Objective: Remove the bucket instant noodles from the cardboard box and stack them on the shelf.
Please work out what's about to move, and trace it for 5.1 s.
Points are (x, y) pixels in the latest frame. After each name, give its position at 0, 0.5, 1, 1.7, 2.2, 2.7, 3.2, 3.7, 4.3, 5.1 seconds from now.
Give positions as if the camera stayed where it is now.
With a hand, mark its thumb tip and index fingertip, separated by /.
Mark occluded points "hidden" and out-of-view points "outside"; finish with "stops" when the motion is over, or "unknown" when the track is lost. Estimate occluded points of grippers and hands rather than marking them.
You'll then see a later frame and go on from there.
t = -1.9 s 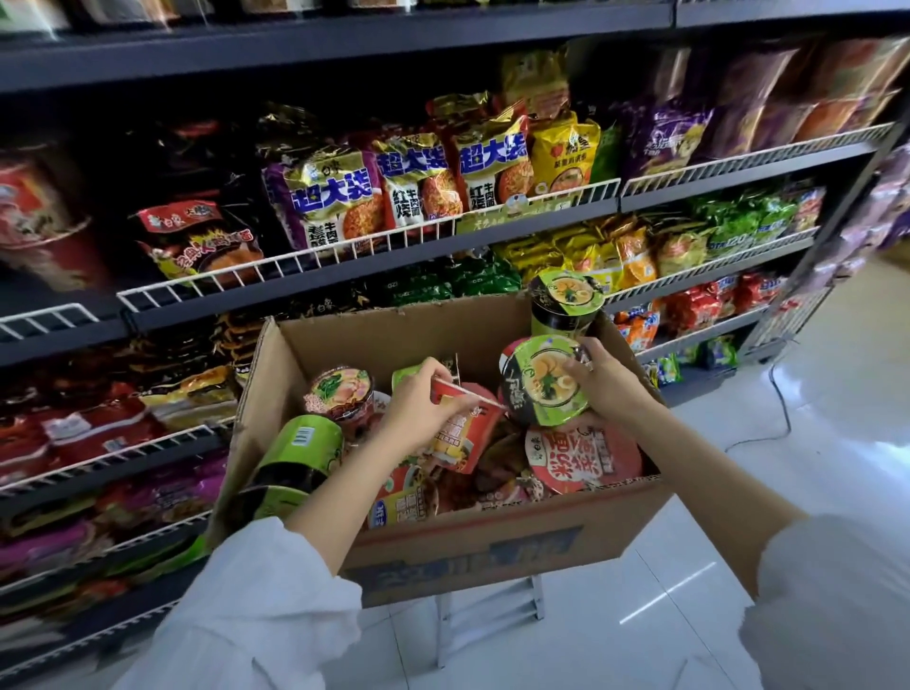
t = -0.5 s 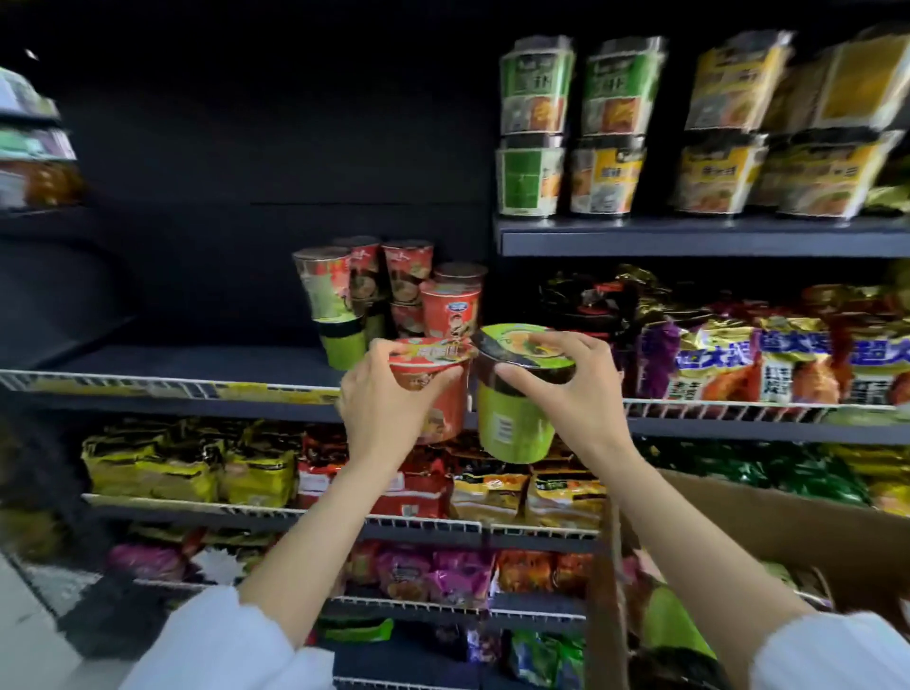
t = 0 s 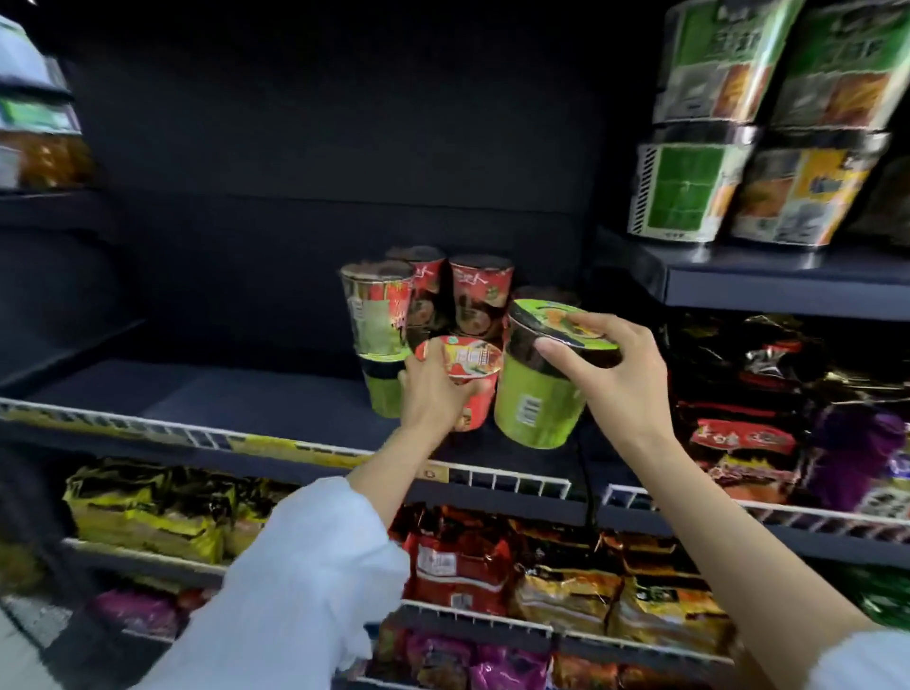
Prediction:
green and black noodle cup: (549, 374) (488, 337) (365, 334) (305, 328) (340, 345) (334, 336) (340, 347) stops
green and black noodle cup: hidden hidden hidden hidden hidden hidden hidden hidden outside (495, 560)
left hand: (486, 381)/(445, 359) (467, 381)/(454, 380) (323, 340)/(347, 335) (272, 298)/(277, 295) (318, 310)/(321, 309) (290, 305)/(298, 297) (287, 343)/(294, 348) outside outside (428, 491)/(423, 450)
right hand: (535, 344)/(557, 314) (471, 305)/(493, 278) (332, 306)/(359, 276) (257, 319)/(293, 292) (324, 328)/(330, 312) (315, 318)/(314, 305) (341, 361)/(347, 359) outside outside outside/(553, 480)

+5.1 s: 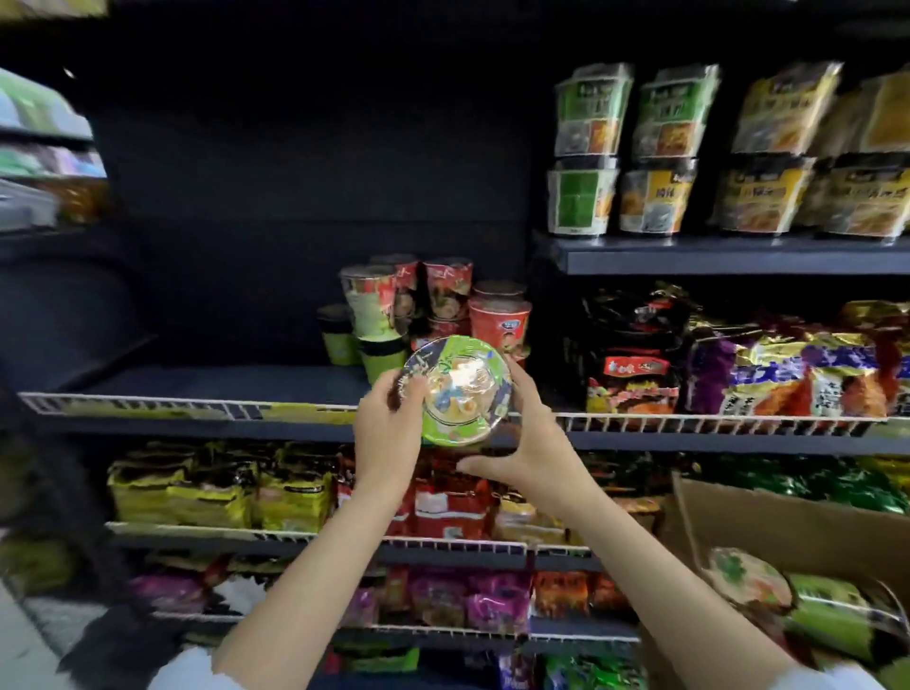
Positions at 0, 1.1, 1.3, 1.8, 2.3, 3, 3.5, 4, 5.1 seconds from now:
green and black noodle cup: (455, 391) (305, 285) (318, 283) (324, 286) (323, 273) stops
green and black noodle cup: (839, 603) (839, 603) (839, 603) (839, 603) (839, 603) (839, 603) (839, 603) (845, 600) (869, 515)
left hand: (418, 370)/(413, 358) (274, 263)/(285, 264) (294, 255)/(300, 257) (300, 260)/(295, 265) (309, 266)/(312, 267) (699, 538)/(705, 536) (902, 635)/(885, 627) (854, 641)/(834, 570) (897, 514)/(872, 517)
right hand: (450, 461)/(485, 359) (305, 274)/(309, 266) (324, 266)/(325, 261) (320, 268)/(325, 259) (340, 264)/(328, 265) (731, 565)/(720, 576) outside (897, 678)/outside outside

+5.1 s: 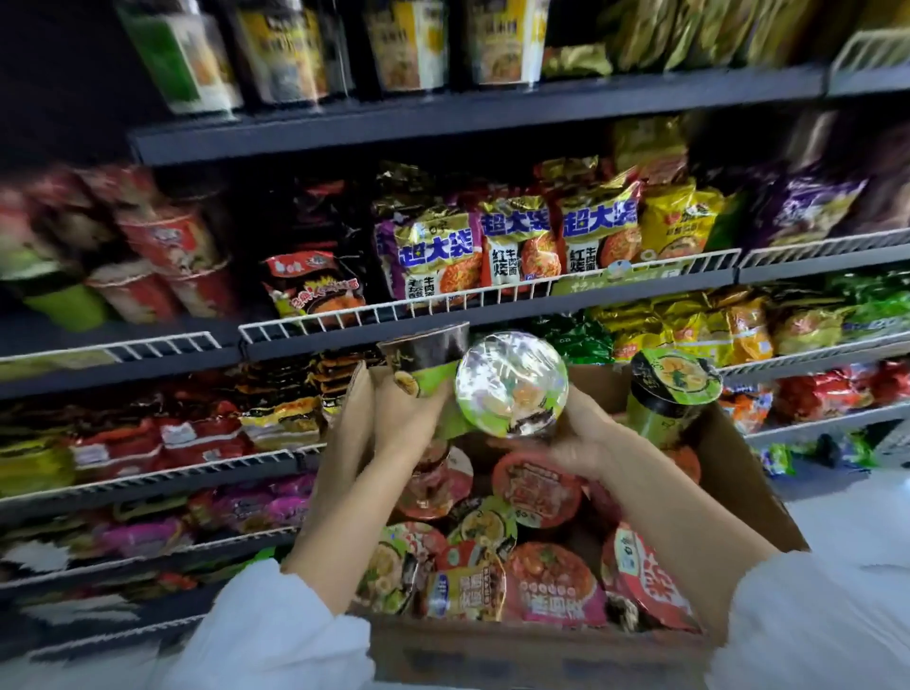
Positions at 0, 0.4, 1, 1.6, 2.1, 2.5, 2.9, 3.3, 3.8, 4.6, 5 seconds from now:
green and black noodle cup: (429, 377) (221, 353) outside outside outside outside outside stops
green and black noodle cup: (512, 387) (331, 332) outside outside (4, 302) outside outside outside stops
left hand: (450, 372)/(434, 378) (249, 338)/(211, 355) outside outside outside outside outside outside (29, 320)/(40, 327) (465, 469)/(463, 428) (443, 473)/(430, 413)
right hand: (537, 376)/(504, 393) (350, 360)/(327, 351) outside outside outside/(15, 307) outside outside outside (60, 329)/(76, 319) (478, 476)/(499, 456) (449, 534)/(482, 481)

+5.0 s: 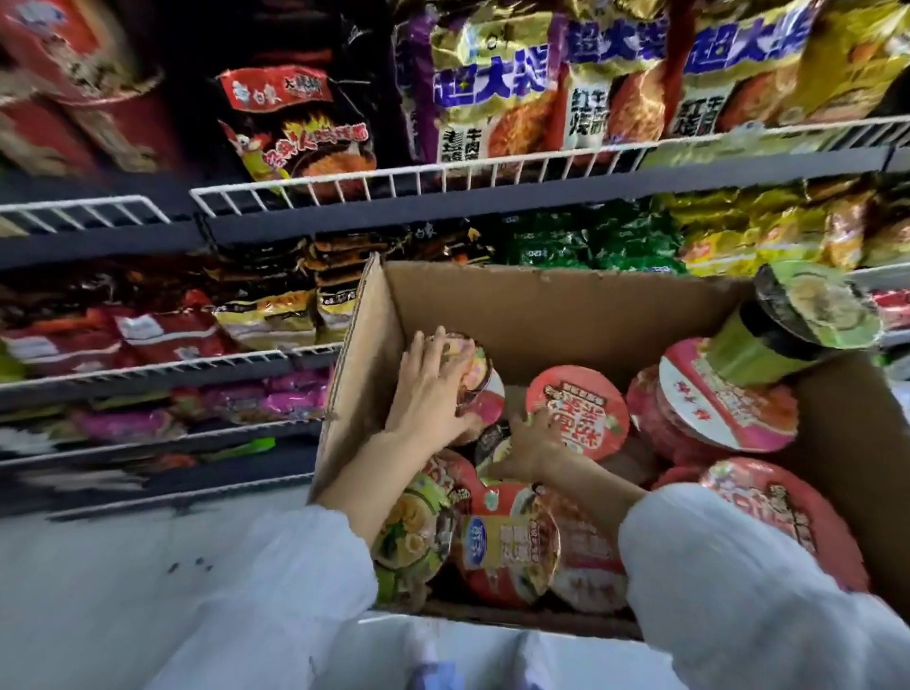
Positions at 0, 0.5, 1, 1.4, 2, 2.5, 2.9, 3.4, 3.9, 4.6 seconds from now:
red and black noodle cup: (458, 367) (452, 392) (393, 323) outside outside outside outside outside outside outside
green and black noodle cup: (500, 452) (513, 425) (492, 337) (136, 313) outside outside outside outside outside outside
left hand: (480, 407)/(465, 332) (470, 421)/(453, 354) (433, 313)/(390, 244) outside outside outside outside outside outside outside
right hand: (482, 471)/(518, 408) (481, 436)/(520, 373) (455, 317)/(482, 230) outside/(28, 170) outside outside outside outside outside outside

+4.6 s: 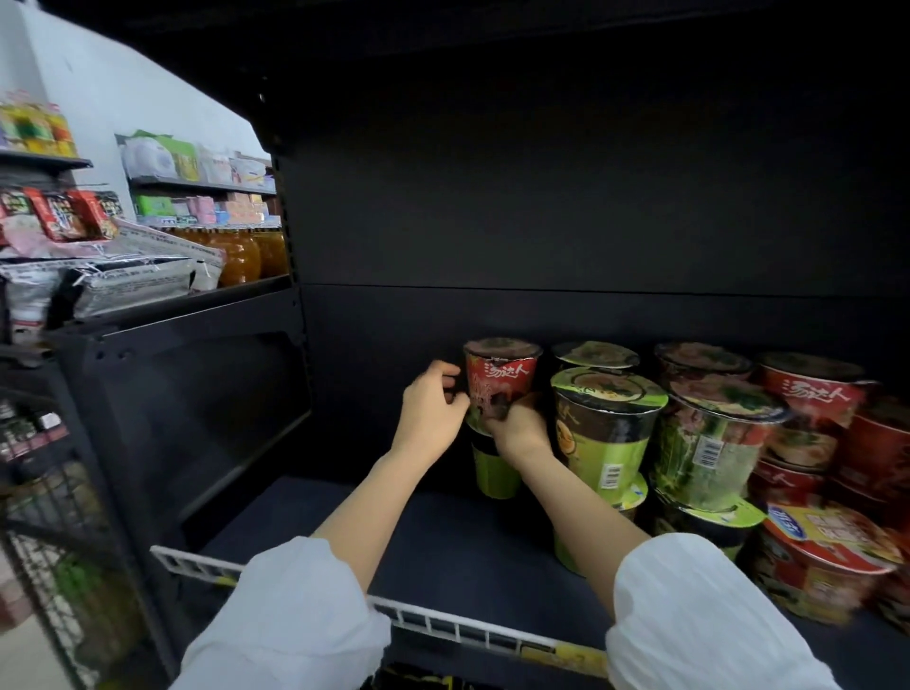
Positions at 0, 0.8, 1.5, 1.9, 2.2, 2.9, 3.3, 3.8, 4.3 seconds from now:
green and black noodle cup: hidden hidden hidden hidden hidden hidden hidden outside (862, 616)
red noodle bowl: hidden hidden hidden hidden hidden hidden hidden outside (891, 512)
left hand: (463, 392)/(456, 366) outside unknown
right hand: (486, 419)/(504, 415) outside unknown

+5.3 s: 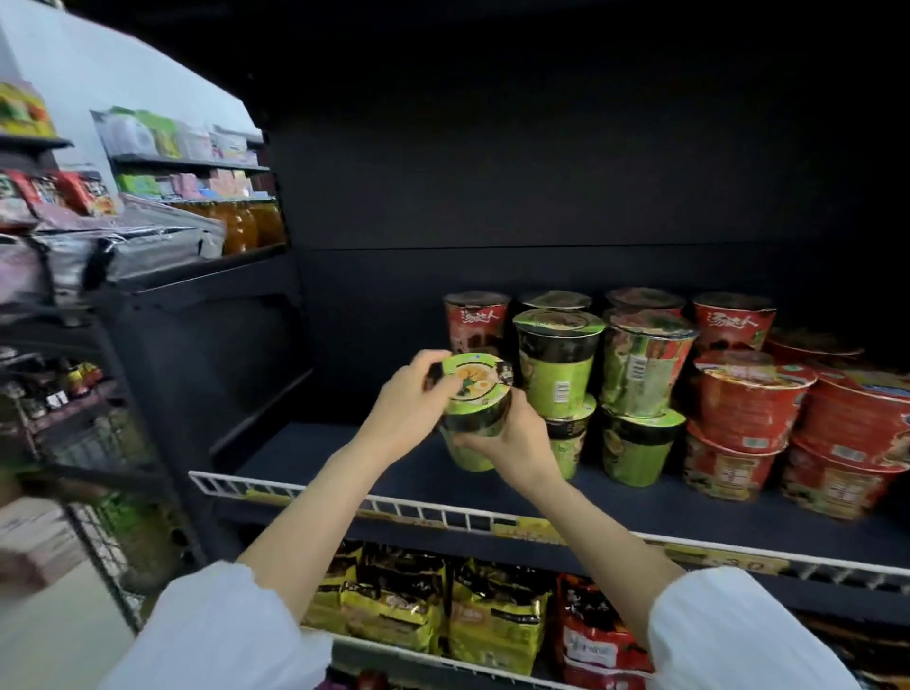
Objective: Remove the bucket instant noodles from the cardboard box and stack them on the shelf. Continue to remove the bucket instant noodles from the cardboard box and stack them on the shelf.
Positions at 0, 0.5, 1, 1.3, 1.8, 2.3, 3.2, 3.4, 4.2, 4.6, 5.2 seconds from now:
green and black noodle cup: (475, 408) (472, 423) stops
green and black noodle cup: outside outside outside outside outside outside outside outside outside (890, 491) (482, 335)
pink and white noodle bowl: hidden hidden hidden hidden hidden hidden outside outside hidden outside (350, 409)
left hand: (459, 373)/(456, 350) (457, 422)/(473, 404) (514, 396)/(517, 394) (740, 455)/(746, 462) outside unknown
right hand: (450, 436)/(494, 390) (463, 436)/(499, 420) (569, 406)/(548, 397) (828, 463)/(785, 456) outside unknown

